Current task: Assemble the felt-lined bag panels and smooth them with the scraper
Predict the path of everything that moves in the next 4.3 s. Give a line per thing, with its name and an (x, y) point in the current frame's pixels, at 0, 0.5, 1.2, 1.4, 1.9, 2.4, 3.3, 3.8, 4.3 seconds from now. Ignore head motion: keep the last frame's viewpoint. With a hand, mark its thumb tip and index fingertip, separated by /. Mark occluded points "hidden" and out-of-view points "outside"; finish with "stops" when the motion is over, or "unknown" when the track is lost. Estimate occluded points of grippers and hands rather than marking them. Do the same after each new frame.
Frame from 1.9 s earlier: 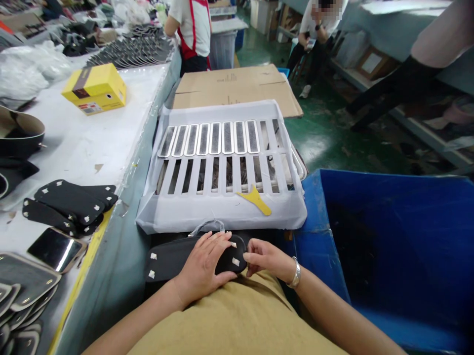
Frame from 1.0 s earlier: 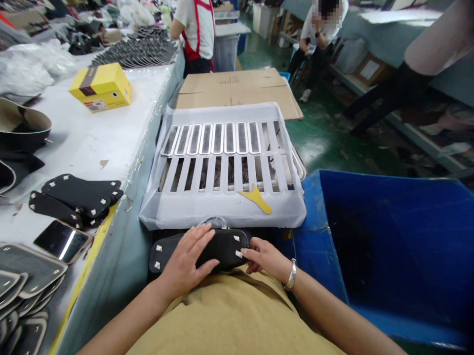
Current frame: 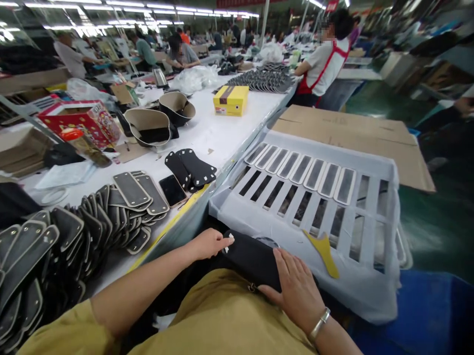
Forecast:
black bag body with beige interior and studded base: (259, 264) (256, 257) (252, 255) (259, 257) (261, 259) (255, 261) (255, 265) (259, 266) (261, 268)
left hand: (233, 239)/(220, 248) (230, 237)/(218, 244) (225, 234)/(212, 240) (224, 233)/(212, 239) (224, 235)/(213, 237) (225, 233)/(216, 233) (227, 265)/(220, 233) (220, 235)/(224, 232) (230, 241)/(231, 234)
right hand: (261, 280)/(272, 250) (259, 275)/(267, 246) (252, 272)/(254, 244) (238, 268)/(241, 240) (229, 269)/(232, 237) (243, 238)/(241, 237) (245, 267)/(240, 241) (226, 256)/(229, 239) (260, 255)/(256, 244)

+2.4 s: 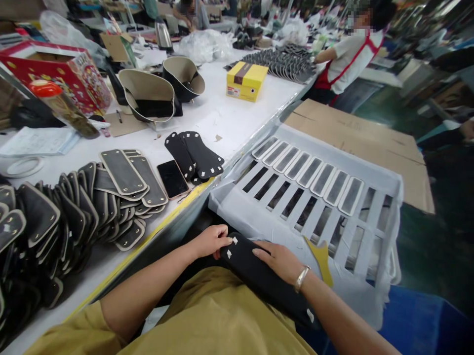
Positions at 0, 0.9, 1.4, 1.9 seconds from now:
left hand: (234, 240)/(224, 239) (235, 279)/(226, 237) (229, 243)/(230, 236) (239, 250)/(237, 238)
right hand: (254, 249)/(249, 244) (254, 283)/(248, 249) (234, 268)/(235, 244) (273, 271)/(265, 254)

